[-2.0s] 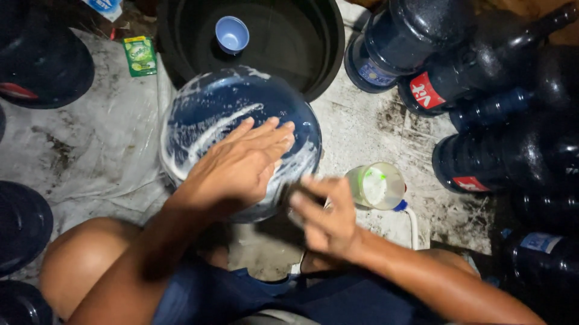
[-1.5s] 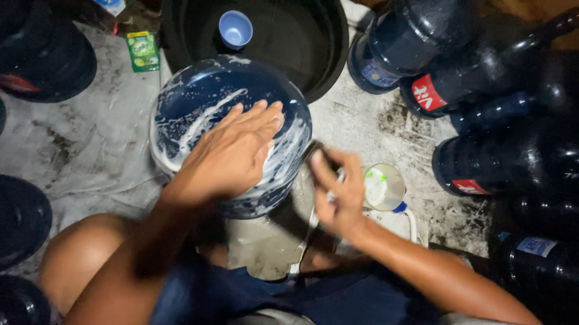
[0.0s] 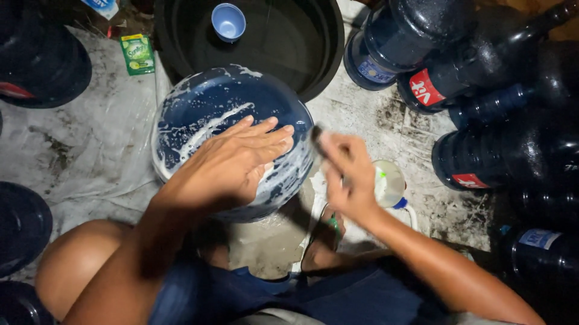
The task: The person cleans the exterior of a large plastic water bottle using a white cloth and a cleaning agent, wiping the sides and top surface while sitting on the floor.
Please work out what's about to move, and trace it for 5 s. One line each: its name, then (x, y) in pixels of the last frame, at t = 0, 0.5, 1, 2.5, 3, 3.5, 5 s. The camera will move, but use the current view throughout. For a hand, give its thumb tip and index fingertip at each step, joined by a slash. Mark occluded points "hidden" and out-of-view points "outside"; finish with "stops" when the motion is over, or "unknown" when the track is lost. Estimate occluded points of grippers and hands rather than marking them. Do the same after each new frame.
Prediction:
large soapy blue water bottle: (233, 140) (239, 145) (248, 146) (257, 165) (257, 163) (236, 148) (226, 138)
small dark scrubbing pad: (318, 143) (303, 164) (330, 143) (300, 194) (323, 145) (308, 195) (313, 145)
left hand: (257, 167)/(290, 144) (266, 175)/(286, 158) (275, 166)/(287, 138) (266, 168)/(290, 141) (261, 167)/(284, 131) (256, 142)/(253, 107) (258, 146)/(267, 118)
right hand: (327, 162)/(325, 138) (326, 190)/(296, 169) (342, 164)/(322, 138) (320, 222)/(282, 195) (344, 169)/(311, 141) (307, 214)/(299, 190) (322, 174)/(319, 142)

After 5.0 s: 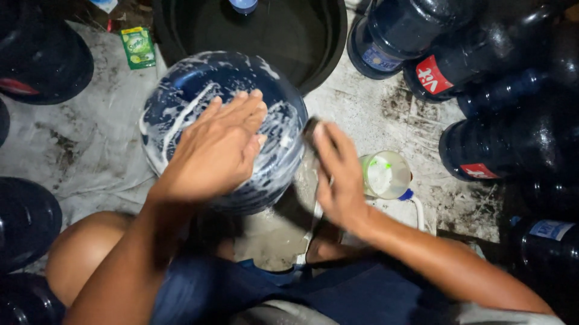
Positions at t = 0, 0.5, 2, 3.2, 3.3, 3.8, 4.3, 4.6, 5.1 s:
large soapy blue water bottle: (223, 130) (237, 127) (230, 133) (223, 131) (224, 133) (227, 130) (233, 131) (232, 133) (240, 137)
small dark scrubbing pad: (312, 135) (297, 149) (314, 156) (316, 130) (303, 149) (314, 143) (295, 169) (289, 171) (319, 135)
left hand: (256, 138)/(264, 108) (256, 145)/(278, 118) (255, 145)/(271, 123) (246, 140)/(265, 120) (246, 146)/(266, 128) (255, 150)/(272, 134) (262, 154)/(279, 138) (260, 157)/(279, 141) (272, 163)/(278, 148)
right hand: (322, 166)/(318, 133) (313, 170)/(295, 150) (313, 176)/(325, 155) (319, 150)/(328, 116) (307, 170)/(310, 135) (316, 158)/(313, 143) (296, 193)/(310, 153) (294, 190)/(286, 151) (320, 143)/(316, 108)

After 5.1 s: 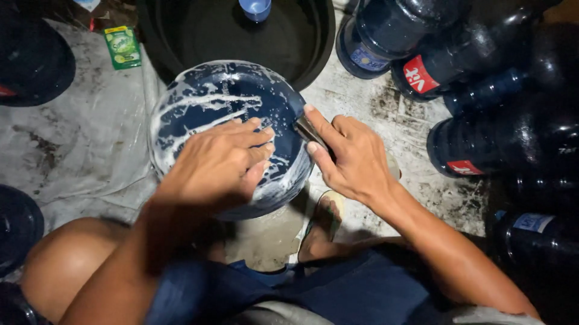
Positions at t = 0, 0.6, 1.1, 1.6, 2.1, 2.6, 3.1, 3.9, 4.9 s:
large soapy blue water bottle: (232, 137) (238, 149) (247, 153) (248, 162) (239, 152) (250, 167) (241, 154) (217, 142) (215, 131)
small dark scrubbing pad: (311, 135) (296, 169) (300, 159) (282, 204) (316, 148) (295, 216) (325, 149) (288, 206) (302, 161)
left hand: (264, 164)/(270, 149) (254, 167)/(274, 160) (265, 175)/(281, 165) (256, 178)/(274, 163) (259, 161)/(268, 146) (269, 174)/(277, 157) (261, 159)/(265, 143) (237, 141)/(236, 139) (246, 142)/(249, 125)
right hand: (312, 144)/(307, 108) (307, 181)/(292, 152) (303, 178)/(296, 143) (290, 220)/(310, 218) (317, 162)/(313, 128) (301, 238)/(281, 208) (327, 165)/(323, 127) (283, 228)/(290, 196) (300, 176)/(296, 176)

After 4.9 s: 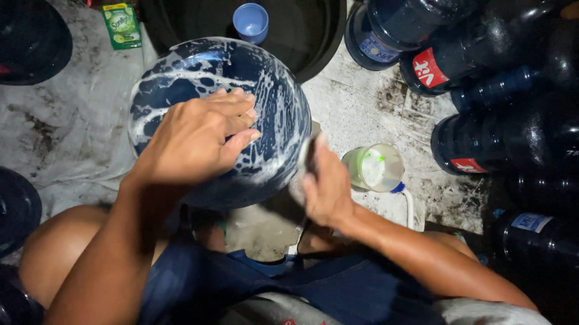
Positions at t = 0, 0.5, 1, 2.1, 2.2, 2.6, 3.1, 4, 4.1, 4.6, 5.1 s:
large soapy blue water bottle: (220, 121) (221, 115) (223, 118) (220, 127) (222, 126) (227, 125) (219, 128) (233, 141) (230, 139) (231, 141) (225, 137)
small dark scrubbing pad: (311, 155) (286, 181) (324, 134) (291, 178) (292, 179) (326, 137) (309, 149) (296, 186) (324, 148) (299, 201) (325, 149)
left hand: (253, 134)/(255, 115) (264, 145)/(271, 119) (263, 148)/(278, 135) (269, 158)/(280, 141) (270, 156)/(279, 139) (268, 161)/(280, 148) (268, 159)/(284, 144) (271, 180)/(292, 173) (273, 180)/(293, 161) (274, 179)/(291, 163) (262, 177)/(285, 163)
right hand: (309, 171)/(303, 170) (284, 190)/(288, 165) (318, 146)/(340, 109) (293, 194)/(294, 153) (296, 191)/(297, 156) (318, 152)/(337, 111) (309, 168)/(313, 125) (301, 203)/(288, 164) (324, 163)/(316, 120) (299, 224)/(283, 188) (318, 163)/(341, 125)

